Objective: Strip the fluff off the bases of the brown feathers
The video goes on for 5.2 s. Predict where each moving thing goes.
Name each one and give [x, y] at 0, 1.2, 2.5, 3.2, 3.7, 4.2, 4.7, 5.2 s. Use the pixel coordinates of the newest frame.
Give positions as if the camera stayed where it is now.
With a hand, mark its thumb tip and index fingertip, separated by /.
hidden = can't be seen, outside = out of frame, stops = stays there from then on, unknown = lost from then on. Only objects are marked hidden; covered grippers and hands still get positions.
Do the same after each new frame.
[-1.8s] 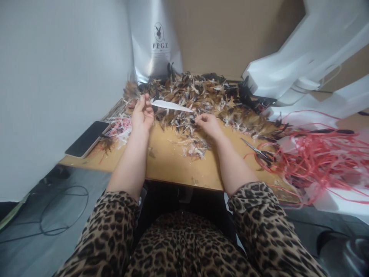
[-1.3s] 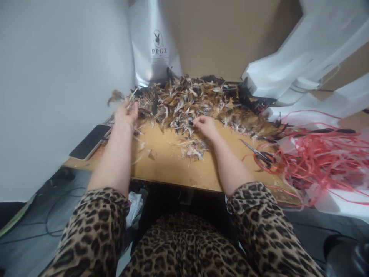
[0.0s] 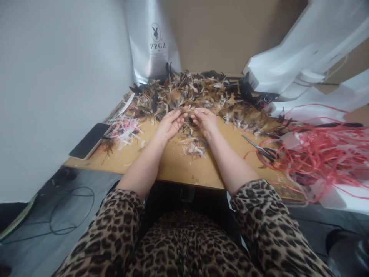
left hand: [181, 113]/[182, 110] [183, 115]/[183, 115] [188, 120]/[188, 121] [187, 120]/[186, 121] [187, 118]/[187, 118] [189, 118]/[189, 119] [191, 120]/[189, 121] [191, 119]/[189, 122]
right hand: [193, 109]/[196, 110] [186, 124]/[187, 125] [195, 109]/[200, 115] [199, 103]/[203, 111] [187, 111]/[190, 115] [186, 112]/[189, 115] stops

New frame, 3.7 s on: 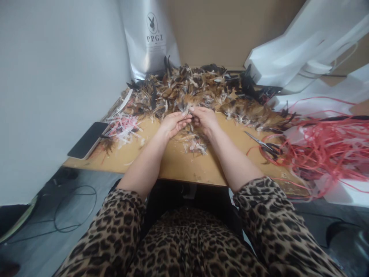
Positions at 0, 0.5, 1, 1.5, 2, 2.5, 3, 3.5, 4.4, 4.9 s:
small bunch of brown feathers: [188, 105] [188, 105] [188, 105] [188, 104] [183, 102] [179, 99] [183, 101] [189, 103] [180, 98] [192, 104]
right hand: [188, 107]/[191, 111] [187, 108]/[190, 112] [186, 110]/[189, 112] [186, 111]/[188, 113] [192, 123]/[195, 125] [192, 120]/[191, 122] [188, 121]/[190, 121] [188, 124]/[190, 123] [189, 113]/[193, 113] [194, 124]/[193, 124]

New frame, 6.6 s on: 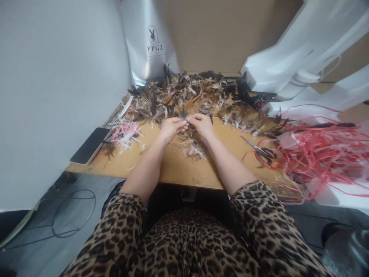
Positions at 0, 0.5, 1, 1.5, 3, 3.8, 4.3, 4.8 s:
left hand: [189, 122]/[187, 123] [189, 122]/[187, 124] [186, 120]/[185, 122] [186, 121]/[186, 122] [185, 117]/[185, 119] [189, 121]/[189, 122] [189, 123]/[189, 125] [181, 118]/[180, 121]
right hand: [186, 118]/[188, 119] [187, 117]/[188, 119] [185, 121]/[185, 118] [185, 122]/[184, 121] [194, 128]/[195, 128] [192, 116]/[194, 119] [189, 118]/[192, 121] [186, 137]/[188, 136]

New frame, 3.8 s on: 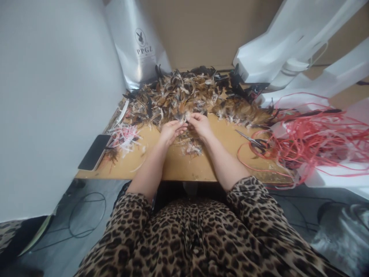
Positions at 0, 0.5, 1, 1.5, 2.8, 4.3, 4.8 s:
small bunch of brown feathers: [185, 112] [183, 113] [176, 110] [181, 114] [180, 111] [184, 115] [182, 114]
left hand: [184, 122]/[184, 123] [184, 123]/[184, 125] [176, 119]/[175, 123] [179, 125]/[179, 127] [181, 122]/[180, 124] [183, 125]/[184, 127] [182, 124]/[181, 126]
right hand: [186, 117]/[189, 120] [184, 119]/[187, 121] [183, 137]/[184, 136] [187, 130]/[189, 130] [182, 120]/[188, 122] [185, 119]/[189, 120] [182, 121]/[186, 123]

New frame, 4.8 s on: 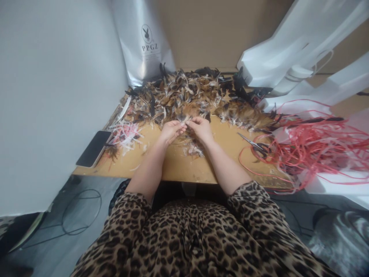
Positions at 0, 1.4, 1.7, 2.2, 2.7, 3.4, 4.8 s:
small bunch of brown feathers: [186, 114] [186, 113] [185, 111] [170, 106] [169, 105] [175, 108] [179, 108]
left hand: [186, 124]/[184, 125] [187, 124]/[187, 125] [184, 121]/[184, 123] [174, 115]/[174, 116] [174, 114]/[174, 116] [177, 118]/[178, 119] [182, 119]/[181, 122]
right hand: [186, 121]/[190, 123] [185, 126]/[185, 124] [187, 125]/[186, 124] [182, 140]/[182, 141] [176, 138]/[176, 140] [189, 125]/[191, 124] [184, 121]/[186, 121]

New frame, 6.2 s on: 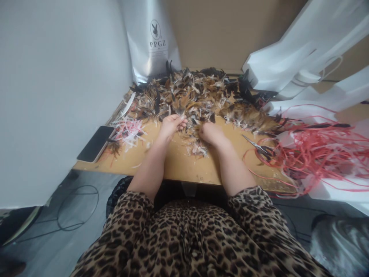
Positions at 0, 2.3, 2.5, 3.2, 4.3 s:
small bunch of brown feathers: [183, 107] [191, 115] [191, 113] stops
left hand: [186, 116]/[185, 119] [194, 122]/[194, 124] [192, 122]/[193, 123] [193, 123]/[192, 126] [191, 122]/[188, 123]
right hand: [202, 133]/[202, 135] [192, 119]/[194, 122] [193, 118]/[195, 122] [192, 120]/[193, 122] [191, 125]/[190, 123]

